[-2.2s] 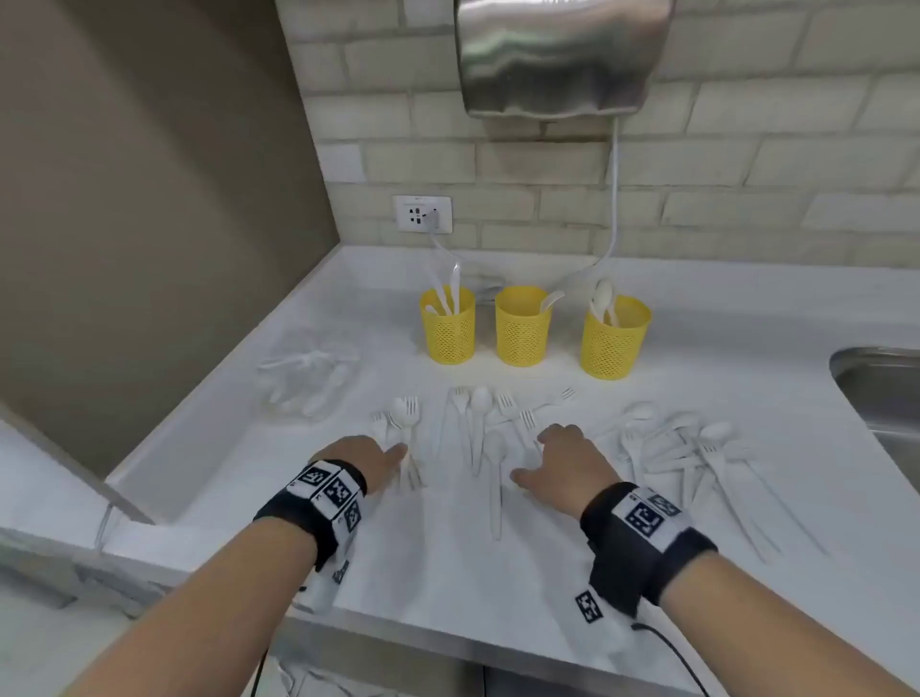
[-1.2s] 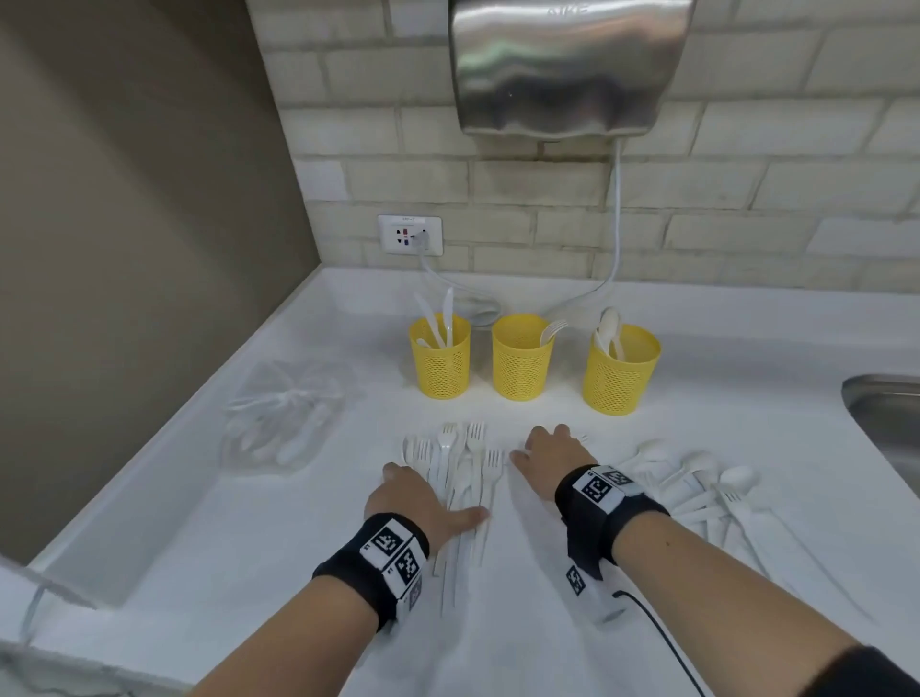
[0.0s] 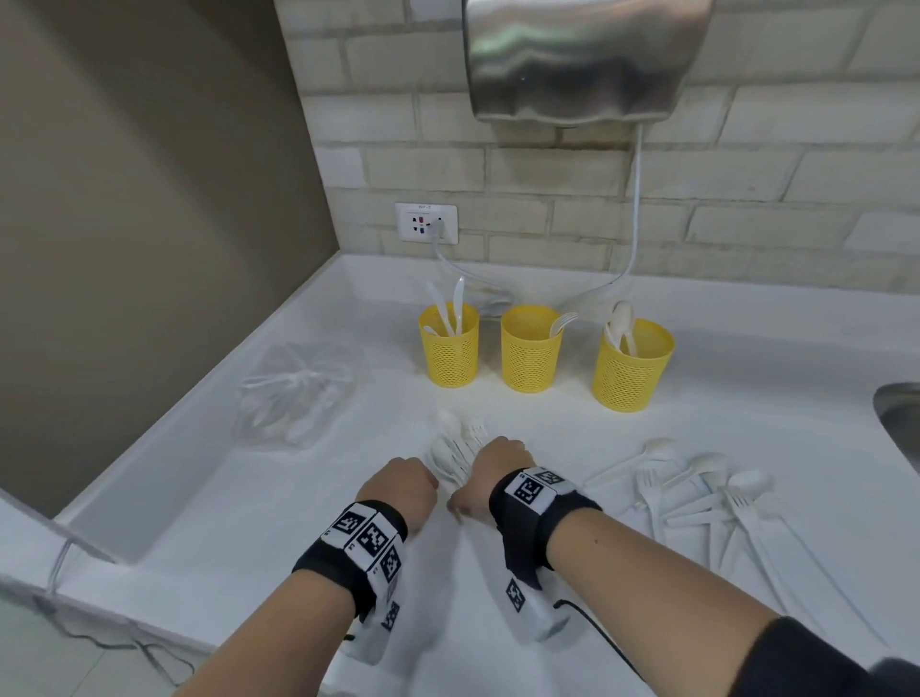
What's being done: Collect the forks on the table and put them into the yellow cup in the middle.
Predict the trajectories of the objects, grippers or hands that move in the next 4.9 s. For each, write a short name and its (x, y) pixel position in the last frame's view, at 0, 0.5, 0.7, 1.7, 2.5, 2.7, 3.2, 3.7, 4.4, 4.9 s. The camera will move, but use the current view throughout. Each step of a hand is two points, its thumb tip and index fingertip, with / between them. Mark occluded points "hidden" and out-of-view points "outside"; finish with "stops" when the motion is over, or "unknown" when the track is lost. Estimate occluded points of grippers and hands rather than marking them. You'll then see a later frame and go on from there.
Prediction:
bunch of white plastic cutlery: (454, 456) (443, 445) (452, 419) (456, 398) (466, 380) (464, 381) (411, 352) (390, 333) (310, 279) (388, 349)
white plastic knives: hidden hidden hidden hidden (491, 339) (496, 323) (498, 356) (468, 420) (447, 414) (440, 379)
left hand: (407, 491)/(426, 488) (429, 469)/(427, 496) (466, 432)/(455, 466) (486, 414)/(477, 410) (468, 410)/(469, 384) (467, 411)/(465, 390) (431, 360)/(417, 357) (421, 328)/(405, 328) (345, 291)/(323, 281) (432, 357)/(418, 362)
right hand: (457, 502)/(500, 459) (468, 490)/(489, 458) (457, 459)/(480, 449) (443, 484)/(467, 493) (484, 323)/(494, 331) (525, 279)/(518, 295) (479, 374)/(476, 369) (439, 460)/(450, 431) (465, 441)/(472, 454) (430, 389)/(437, 394)

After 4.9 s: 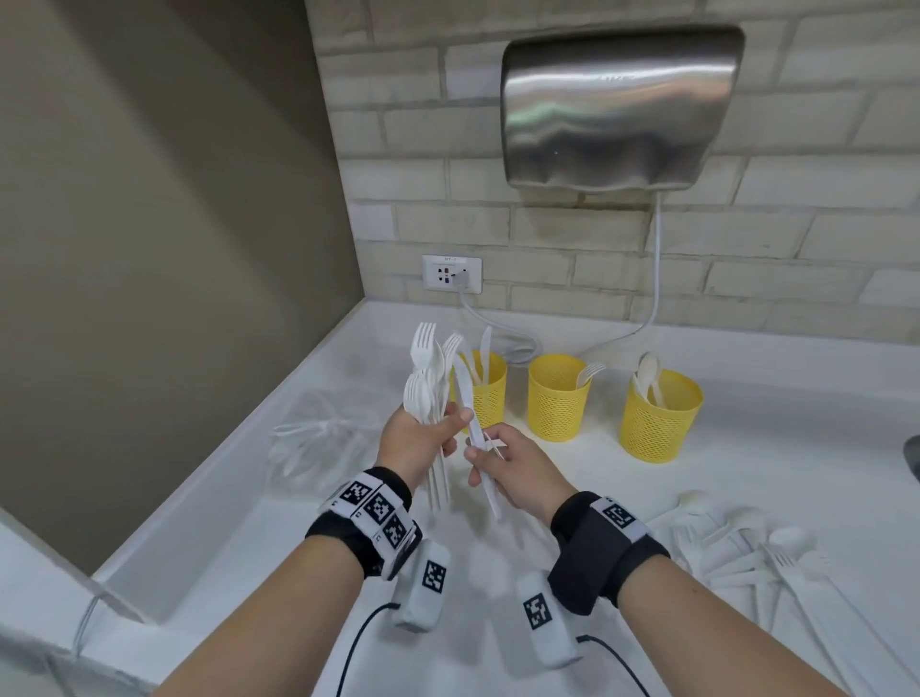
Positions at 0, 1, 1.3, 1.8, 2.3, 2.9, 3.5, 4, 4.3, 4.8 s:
bunch of white plastic cutlery: (428, 402) (436, 373) (416, 365) (429, 380) (448, 383) (437, 385) (441, 381) (451, 386) stops
white plastic knives: (477, 431) (479, 393) (509, 323) (483, 365) hidden hidden hidden hidden hidden hidden
bunch of white plastic forks: hidden hidden hidden hidden hidden (471, 351) (487, 346) (498, 340) (493, 334) (546, 301)
left hand: (470, 410)/(456, 415) (471, 380)/(463, 384) (438, 366)/(437, 370) (449, 385)/(448, 386) (471, 389)/(476, 387) (464, 387)/(460, 387) (474, 393)/(463, 375) (473, 398)/(462, 390) (479, 397)/(469, 387) (475, 384)/(473, 391)
right hand: (468, 442)/(474, 447) (477, 369)/(458, 378) (512, 300)/(492, 326) (476, 353)/(488, 364) (465, 365)/(465, 369) (466, 368)/(471, 380) (482, 350)/(479, 350) (460, 353)/(474, 361) (470, 347)/(481, 350) (548, 301)/(549, 301)

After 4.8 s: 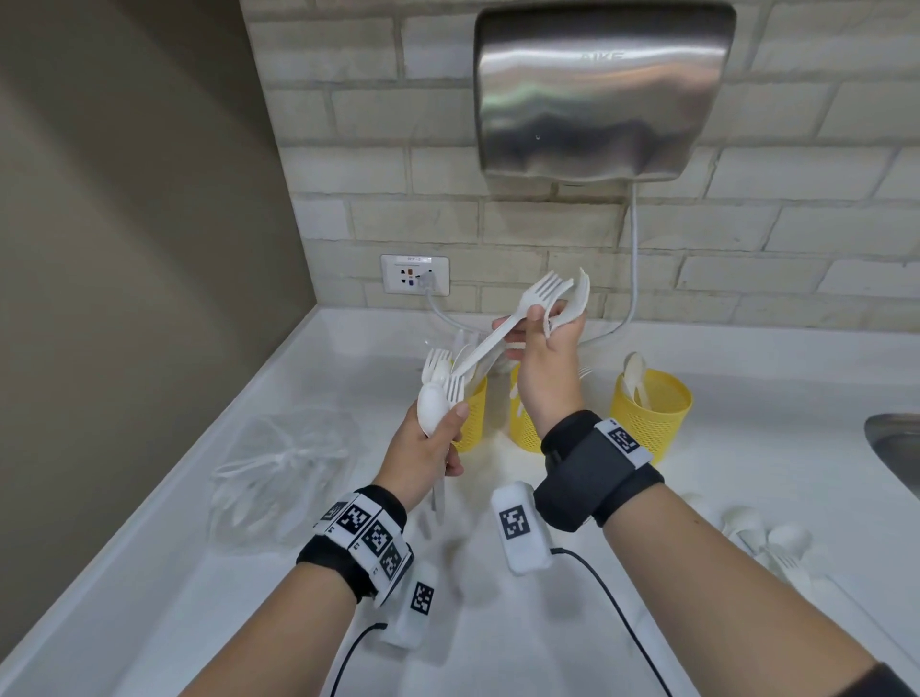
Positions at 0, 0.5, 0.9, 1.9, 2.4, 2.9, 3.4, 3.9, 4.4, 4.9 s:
bunch of white plastic cutlery: (437, 405) (436, 400) (448, 398) (449, 395) (448, 391) (460, 402) (465, 402) (465, 396) (544, 383) (718, 316)
bunch of white plastic forks: (546, 306) (494, 375) (509, 375) (584, 307) (528, 376) stops
white plastic fork: hidden hidden hidden hidden hidden (469, 363) (548, 310) (534, 376) hidden hidden
left hand: (461, 401)/(456, 409) (461, 394)/(461, 389) (477, 393)/(474, 385) (475, 400)/(461, 394) (475, 404)/(456, 397) (489, 413)/(474, 378) (486, 407)/(481, 393) (486, 399)/(483, 398) (562, 363)/(557, 365) (638, 405)/(641, 402)
right hand: (540, 305)/(540, 304) (460, 383)/(469, 382) (484, 382)/(480, 386) (587, 280)/(573, 289) (517, 344)/(543, 333) (473, 362)/(457, 356) (589, 259)/(566, 256) (550, 369)/(541, 347) (540, 421)/(531, 411) (681, 325)/(692, 343)

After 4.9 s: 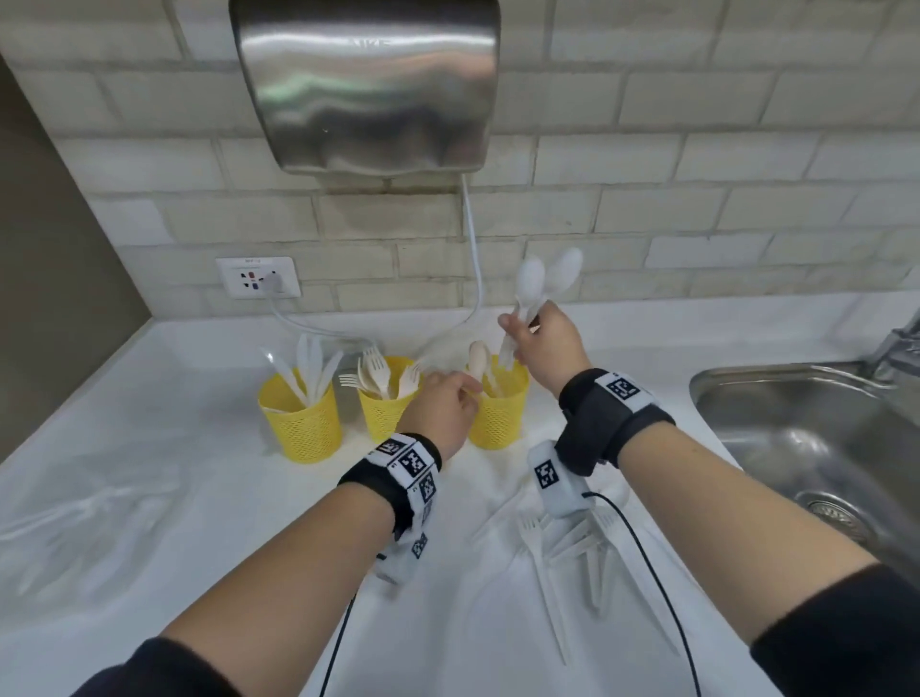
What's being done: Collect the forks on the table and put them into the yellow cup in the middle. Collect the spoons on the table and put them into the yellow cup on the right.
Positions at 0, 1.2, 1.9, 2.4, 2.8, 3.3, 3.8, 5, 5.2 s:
second bunch of white plastic cutlery: (575, 543) (581, 543) (565, 531) (555, 522) (560, 517) (543, 508) (547, 523) stops
left hand: (473, 394)/(479, 391) (568, 587)/(505, 510) (522, 562)/(505, 530) (505, 548)/(500, 520) (524, 490)/(519, 478) (529, 522)/(497, 501) (520, 525)/(496, 501) (517, 542)/(508, 520) (493, 514)/(494, 525)
right hand: (501, 314)/(516, 329) (603, 500)/(623, 476) (588, 543)/(627, 507) (583, 546)/(596, 518) (579, 519)/(618, 502) (547, 537)/(575, 505) (532, 613)/(551, 596) (553, 473)/(566, 460) (546, 520)/(601, 513)

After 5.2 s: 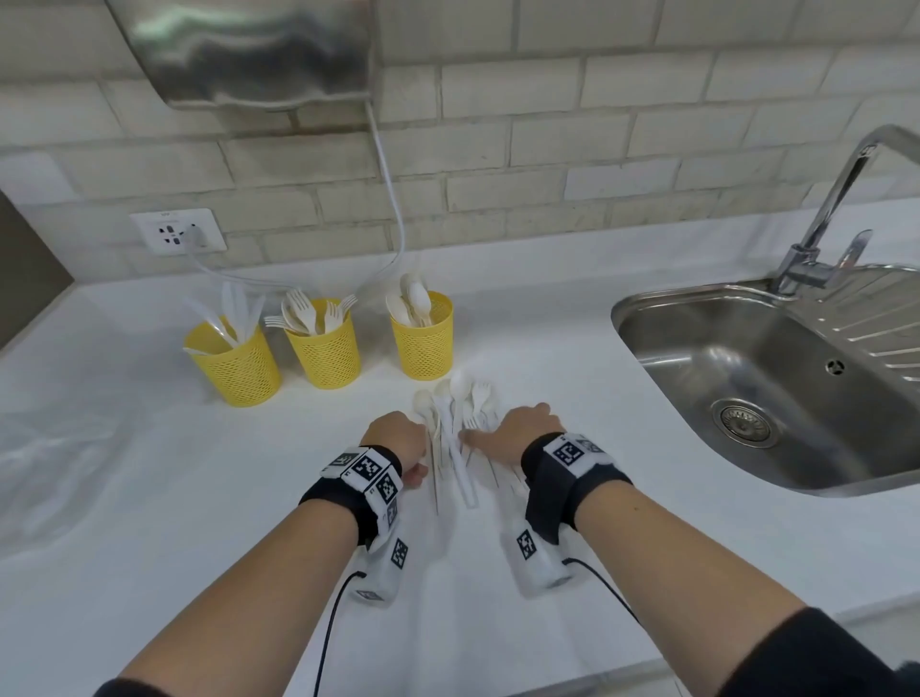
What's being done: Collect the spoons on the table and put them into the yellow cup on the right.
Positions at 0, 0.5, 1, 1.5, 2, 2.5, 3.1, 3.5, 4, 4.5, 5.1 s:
second bunch of white plastic cutlery: (454, 424) (449, 414) (435, 399) (395, 340) (364, 335) (320, 332) (241, 341) (207, 354) (176, 348) (146, 363) (126, 359)
pair of white plastic knives: hidden hidden hidden hidden hidden hidden hidden hidden (174, 302) (125, 233) (190, 276)
left hand: (420, 430)/(422, 441) (445, 414)/(429, 459) (450, 402)/(432, 443) (428, 353)/(399, 340) (385, 340)/(361, 327) (352, 352)/(338, 332) (272, 373)/(258, 350) (248, 383)/(224, 364) (213, 375)/(190, 355) (175, 385)/(156, 373) (159, 376)/(141, 361)
right hand: (463, 427)/(519, 422) (438, 470)/(482, 438) (439, 435)/(465, 427) (393, 402)/(417, 347) (367, 435)/(382, 419) (336, 441)/(339, 407) (218, 341)/(260, 318) (206, 308)/(214, 311) (143, 324)/(177, 337) (145, 207)/(150, 222) (192, 220)/(177, 235)

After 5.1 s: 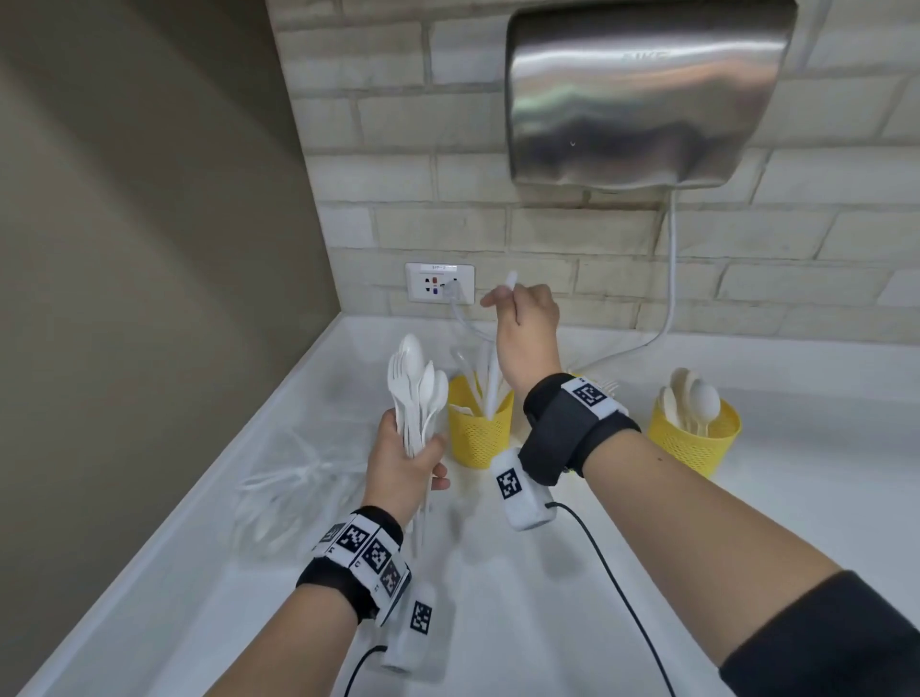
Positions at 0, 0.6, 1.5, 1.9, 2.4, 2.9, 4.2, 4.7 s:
second bunch of white plastic cutlery: (415, 410) (421, 407) (446, 406) (480, 410) (476, 413) (476, 407) (438, 408) (456, 387)
pair of white plastic knives: (500, 345) (493, 375) (493, 375) hidden hidden hidden hidden hidden
white plastic forks: hidden hidden (524, 379) (519, 378) (598, 334) (564, 390) stops
left hand: (439, 433)/(427, 415) (455, 407)/(433, 401) (485, 427)/(456, 409) (524, 443)/(494, 413) (505, 427)/(486, 414) (498, 418)/(491, 414) (462, 418)/(448, 416) (469, 427)/(457, 415)
right hand: (510, 291)/(487, 300) (459, 449)/(461, 437) (497, 411)/(510, 418) (503, 415)/(507, 431) (596, 331)/(579, 344) (560, 350)/(588, 323) (496, 366)/(496, 370) (440, 410)/(472, 410)

